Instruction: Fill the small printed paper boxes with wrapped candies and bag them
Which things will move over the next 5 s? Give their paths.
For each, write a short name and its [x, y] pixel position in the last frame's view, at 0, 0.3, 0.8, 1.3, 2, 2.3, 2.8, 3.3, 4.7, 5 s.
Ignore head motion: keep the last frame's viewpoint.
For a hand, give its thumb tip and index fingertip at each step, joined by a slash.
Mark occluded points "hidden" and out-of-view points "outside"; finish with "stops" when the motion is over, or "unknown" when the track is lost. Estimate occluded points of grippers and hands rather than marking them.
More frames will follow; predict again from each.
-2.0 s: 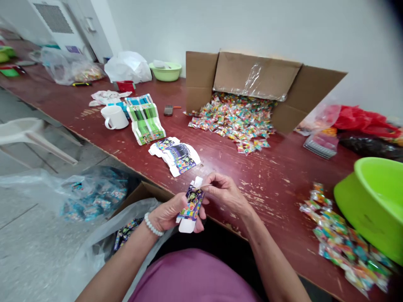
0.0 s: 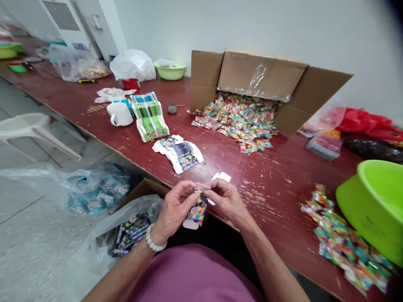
small purple printed paper box: [196, 207] [195, 209] [194, 205] [196, 200] [176, 188] [183, 192] [190, 197] [204, 227] [195, 217] [197, 214]
wrapped candy: hidden hidden hidden hidden hidden [240, 178] [232, 187] [215, 200] hidden hidden
left hand: [200, 194]/[196, 188] [195, 186]/[206, 196] [191, 183]/[207, 204] [194, 180]/[204, 180] [184, 185]/[178, 175] [188, 188]/[179, 180] [196, 193]/[188, 186] [212, 230]/[217, 215] [200, 189]/[207, 196] [196, 187]/[210, 197]
right hand: [202, 191]/[203, 188] [204, 192]/[203, 193] [199, 189]/[203, 193] [203, 189]/[199, 189] [237, 167]/[234, 166] [242, 176]/[242, 175] [234, 182]/[234, 189] [211, 204]/[209, 195] [203, 206]/[199, 205] [202, 200]/[204, 202]

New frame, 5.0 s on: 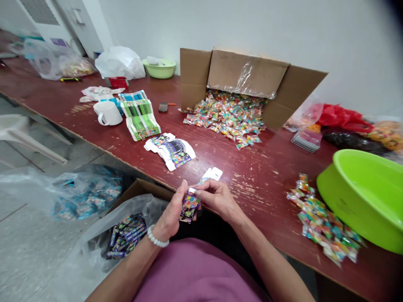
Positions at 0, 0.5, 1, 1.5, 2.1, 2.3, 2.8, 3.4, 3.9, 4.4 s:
small purple printed paper box: [190, 207] [182, 212] hidden hidden hidden hidden hidden hidden hidden hidden
small purple printed paper box: [209, 180] [209, 180] [208, 186] [195, 223] [188, 219] [185, 211] [190, 199] [189, 212] [186, 215] [186, 214]
left hand: [188, 181]/[202, 190] [188, 191]/[195, 191] [139, 213]/[134, 206] [195, 220]/[209, 225] [201, 228]/[202, 224] [201, 214]/[198, 218] [194, 202]/[182, 180] [189, 199]/[188, 197] [181, 190]/[197, 194] [183, 189]/[198, 194]
right hand: [194, 193]/[196, 195] [186, 208]/[184, 204] [209, 184]/[217, 174] [202, 199]/[206, 196] [196, 212]/[195, 206] [192, 205]/[193, 203] [195, 193]/[202, 184] [194, 195]/[196, 189] [193, 197]/[193, 202] [192, 196]/[190, 201]

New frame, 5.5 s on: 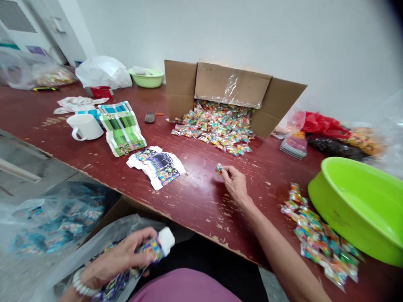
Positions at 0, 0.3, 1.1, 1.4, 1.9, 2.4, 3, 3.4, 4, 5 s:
small purple printed paper box: [152, 249] [172, 234] [171, 240] [169, 246] [168, 250] [169, 250] hidden hidden hidden hidden
small purple printed paper box: hidden hidden hidden hidden hidden hidden hidden [167, 175] [174, 200] [176, 222]
wrapped candy: [219, 169] [189, 210] hidden hidden hidden hidden hidden hidden hidden hidden
left hand: [157, 256]/[161, 248] [180, 236]/[184, 221] [172, 216]/[185, 221] [177, 224]/[183, 227] [168, 213]/[183, 217] [166, 211]/[190, 215] [133, 233]/[139, 226] [158, 187]/[151, 176] [169, 212]/[172, 205] [177, 220]/[170, 205]
right hand: [222, 170]/[218, 173] [194, 207]/[194, 207] [190, 223]/[186, 224] [184, 225]/[187, 214] [178, 233]/[175, 236] [173, 228]/[178, 232] [175, 198]/[176, 190] [178, 177]/[181, 170] [182, 183]/[181, 179] [181, 207]/[183, 192]

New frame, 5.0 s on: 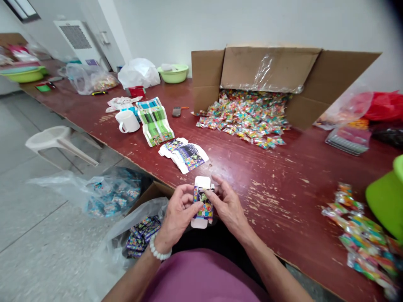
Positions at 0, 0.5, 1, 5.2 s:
small purple printed paper box: [203, 204] [203, 215] [199, 225] [181, 225]
left hand: [204, 202]/[197, 189] [202, 203]/[201, 199] [197, 198]/[209, 205] [188, 226]/[187, 214]
right hand: [207, 191]/[209, 179] [208, 195]/[208, 196] [206, 202]/[205, 202] [249, 167]/[246, 162]

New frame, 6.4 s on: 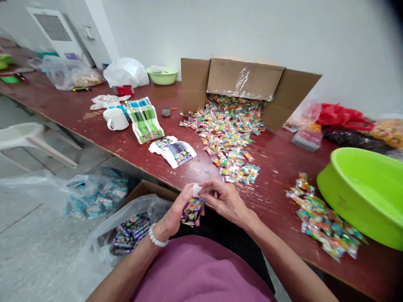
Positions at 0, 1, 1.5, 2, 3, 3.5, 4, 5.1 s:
small purple printed paper box: hidden hidden hidden hidden [182, 157] [180, 200] [183, 199] [186, 208]
left hand: [193, 188]/[202, 190] [187, 185]/[203, 186] [191, 188]/[203, 186] [186, 195]/[196, 184] [153, 190]/[153, 185] [176, 201]/[196, 202] [195, 199]/[197, 202] [185, 193]/[180, 189]
right hand: [202, 195]/[200, 190] [192, 199]/[196, 200] [194, 197]/[195, 201] [184, 216]/[186, 202] [190, 153]/[195, 154] [188, 178]/[190, 180] [192, 190]/[189, 189] [189, 188]/[192, 192]

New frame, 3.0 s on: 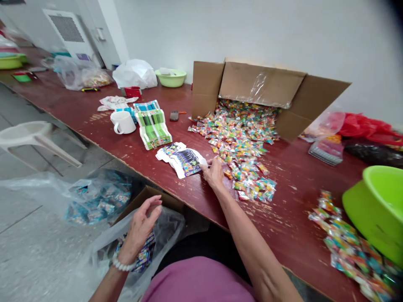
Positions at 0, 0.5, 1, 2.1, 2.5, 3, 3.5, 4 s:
small purple printed paper box: [192, 167] [196, 228] [199, 226] [200, 235] [196, 234] [198, 232] [198, 236] [199, 240]
left hand: [161, 206]/[160, 197] [194, 234]/[214, 230] [212, 226]/[212, 227] [199, 215]/[192, 209] [192, 203]/[203, 202] [196, 202]/[203, 196] [198, 204]/[205, 199] [199, 208]/[208, 204]
right hand: [200, 163]/[206, 164] [206, 201]/[206, 201] [211, 217]/[205, 212] [204, 211]/[206, 213] [204, 212]/[208, 219] [203, 213]/[205, 215] [204, 214]/[208, 220] [203, 218]/[208, 224]

